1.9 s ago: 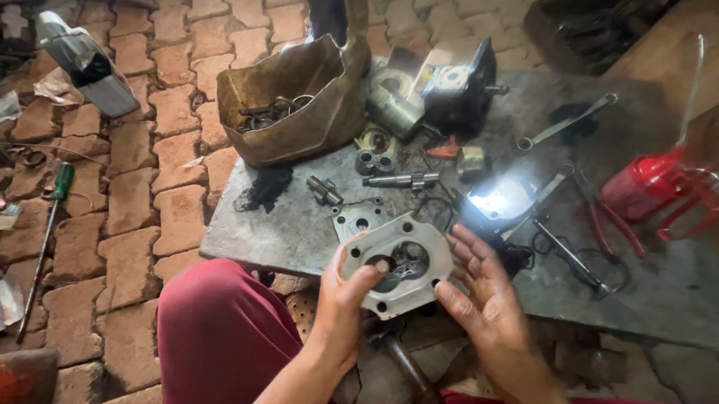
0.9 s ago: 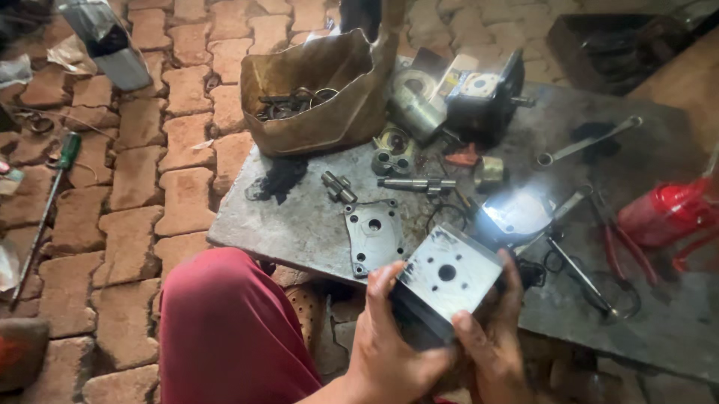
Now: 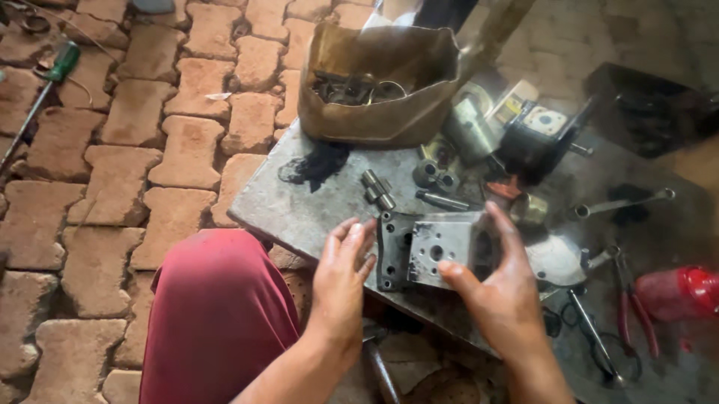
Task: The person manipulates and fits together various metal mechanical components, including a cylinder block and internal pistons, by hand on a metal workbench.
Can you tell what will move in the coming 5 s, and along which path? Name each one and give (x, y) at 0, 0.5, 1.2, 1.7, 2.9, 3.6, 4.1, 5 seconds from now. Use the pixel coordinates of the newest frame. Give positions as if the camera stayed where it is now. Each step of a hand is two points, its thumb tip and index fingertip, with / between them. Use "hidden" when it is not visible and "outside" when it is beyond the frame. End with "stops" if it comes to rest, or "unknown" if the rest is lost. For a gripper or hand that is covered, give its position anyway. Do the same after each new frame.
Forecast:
silver metal pump housing block: (452, 251) (517, 276) (526, 290) (508, 278) (454, 294) (466, 248) (477, 252) (468, 262)
left hand: (349, 232)/(360, 220) (338, 221)/(359, 213) (345, 225)/(364, 214) (343, 223)/(364, 213) (426, 272)/(437, 242) (357, 212)/(360, 204) (361, 218)/(366, 211) (452, 325)/(414, 220)
right hand: (442, 266)/(490, 206) (570, 286)/(519, 234) (591, 313)/(507, 240) (569, 291)/(537, 252) (452, 317)/(522, 252) (483, 279)/(487, 238) (508, 265)/(492, 246) (522, 280)/(488, 237)

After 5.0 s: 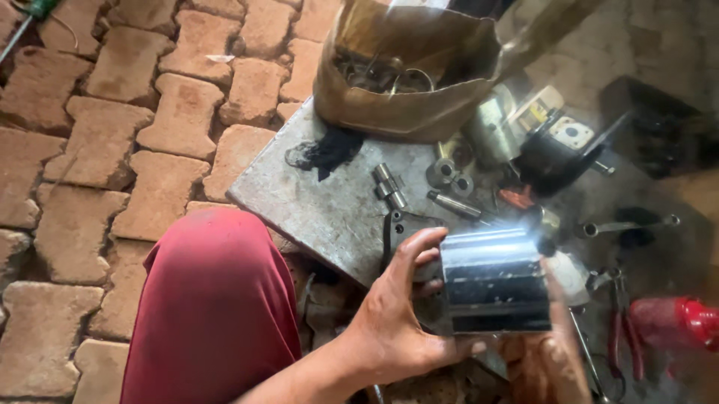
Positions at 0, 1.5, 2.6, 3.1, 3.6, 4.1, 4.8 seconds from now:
silver metal pump housing block: (494, 282) (448, 252) (432, 239) (435, 240) (432, 241) (436, 245) (467, 253)
dark metal cover plate with holes: (404, 228) (404, 228) hidden hidden hidden hidden (421, 255)
left hand: (476, 351)/(441, 229) (408, 294)/(399, 237) (386, 286)/(365, 200) (382, 288)/(367, 200) (369, 278)/(352, 196) (376, 240)/(351, 198) (420, 248)/(417, 224)
right hand: (552, 308)/(510, 253) (397, 287)/(472, 213) (398, 259)/(457, 211) (397, 257)/(451, 227) (393, 257)/(442, 245) (399, 266)/(446, 251) (474, 280)/(483, 250)

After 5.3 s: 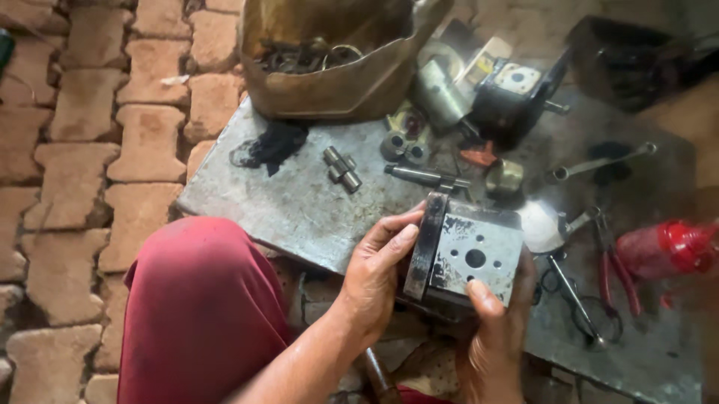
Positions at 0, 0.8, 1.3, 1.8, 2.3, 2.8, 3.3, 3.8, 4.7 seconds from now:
silver metal pump housing block: (477, 256) (469, 261) (466, 263) (491, 259) (492, 266) (492, 263) (489, 261) (490, 261) (516, 274)
dark metal cover plate with holes: (426, 246) (418, 254) (419, 256) (405, 240) (398, 240) (401, 239) (403, 239) (404, 240) (386, 241)
left hand: (411, 229)/(422, 215) (418, 246)/(418, 199) (424, 251)/(418, 196) (385, 229)/(405, 191) (366, 224)/(407, 204) (361, 224)/(414, 214) (366, 221)/(416, 213) (367, 219)/(416, 211) (362, 226)/(393, 217)
right hand: (479, 286)/(509, 235) (468, 285)/(492, 233) (459, 286)/(487, 239) (525, 280)/(502, 240) (556, 286)/(485, 226) (551, 282)/(499, 234) (546, 281)/(499, 237) (543, 274)/(496, 231) (578, 301)/(528, 251)

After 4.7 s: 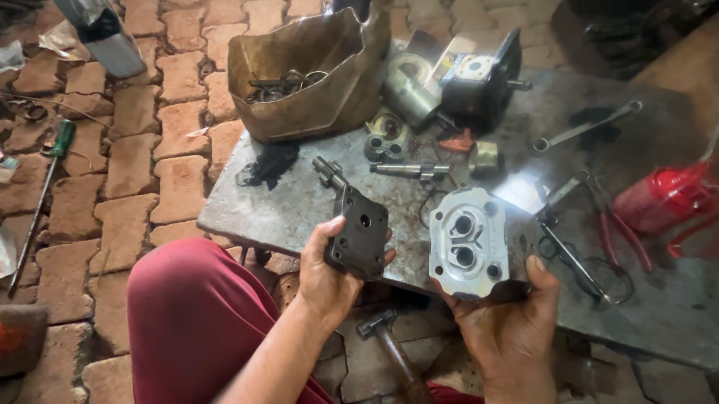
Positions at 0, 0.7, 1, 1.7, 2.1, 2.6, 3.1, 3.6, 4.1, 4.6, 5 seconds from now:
silver metal pump housing block: (481, 245) (477, 244) (464, 243) (447, 239) (445, 239) stops
left hand: (335, 221)/(368, 212) (343, 220)/(373, 211) (345, 223)/(380, 212) (353, 226)/(380, 200) (356, 227)/(378, 198) (355, 228)/(375, 194) stops
right hand: (534, 259)/(494, 224) (528, 256)/(488, 225) (511, 253)/(475, 222) (485, 247)/(458, 220) (473, 248)/(455, 223) (467, 248)/(451, 222) (469, 247)/(449, 222) stops

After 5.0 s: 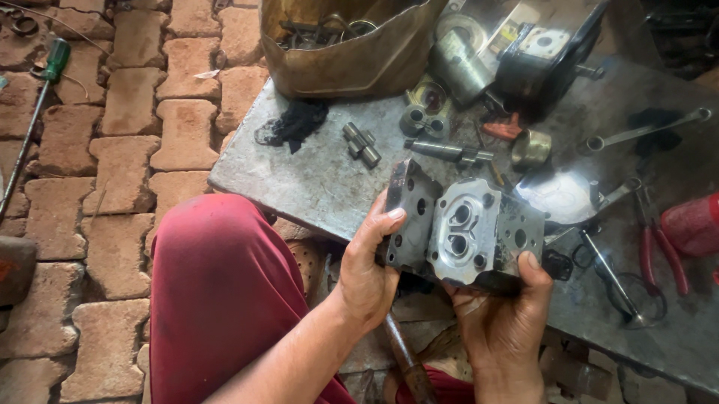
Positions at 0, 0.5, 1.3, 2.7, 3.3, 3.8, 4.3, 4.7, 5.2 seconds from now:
silver metal pump housing block: (485, 237) (483, 236) (484, 236) (485, 237) (510, 242) (520, 245) (518, 243) (515, 244) (511, 245)
left hand: (393, 213)/(418, 177) (396, 217)/(417, 176) (400, 220)/(415, 176) (401, 223)/(417, 179) (392, 208)/(409, 199) (381, 217)/(381, 184) (377, 219)/(368, 171) (433, 263)/(455, 228) (440, 263)/(462, 234)
right hand: (529, 254)/(500, 217) (524, 253)/(496, 221) (520, 256)/(497, 221) (514, 255)/(495, 227) (564, 262)/(523, 223) (580, 266)/(535, 226) (581, 265)/(536, 225) (584, 266)/(534, 224) (574, 267)/(529, 220)

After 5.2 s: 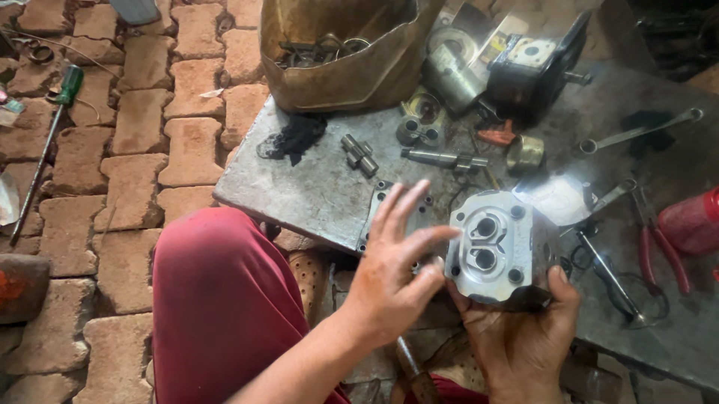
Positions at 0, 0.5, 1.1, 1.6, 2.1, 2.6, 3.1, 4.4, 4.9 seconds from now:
silver metal pump housing block: (501, 249) (489, 242) (476, 237) (463, 231) (457, 231) (460, 242) (476, 254) (478, 252) (468, 255)
dark metal cover plate with holes: (395, 218) (399, 223) (395, 220) (383, 217) (373, 217) (385, 218) (417, 238) (393, 243) (397, 248)
left hand: (432, 267)/(453, 238) (369, 221)/(372, 195) (372, 210)/(374, 191) (367, 208)/(370, 192) (359, 202)/(356, 197) (394, 202)/(392, 210) (391, 210)/(417, 207) (376, 213)/(399, 182) (390, 220)/(404, 186)
right hand: (560, 269)/(518, 224) (535, 255)/(500, 225) (517, 246)/(488, 222) (495, 241)/(477, 220) (480, 242)/(469, 223) (483, 252)/(474, 233) (495, 271)/(478, 242) (514, 272)/(497, 241) (474, 284)/(492, 233)

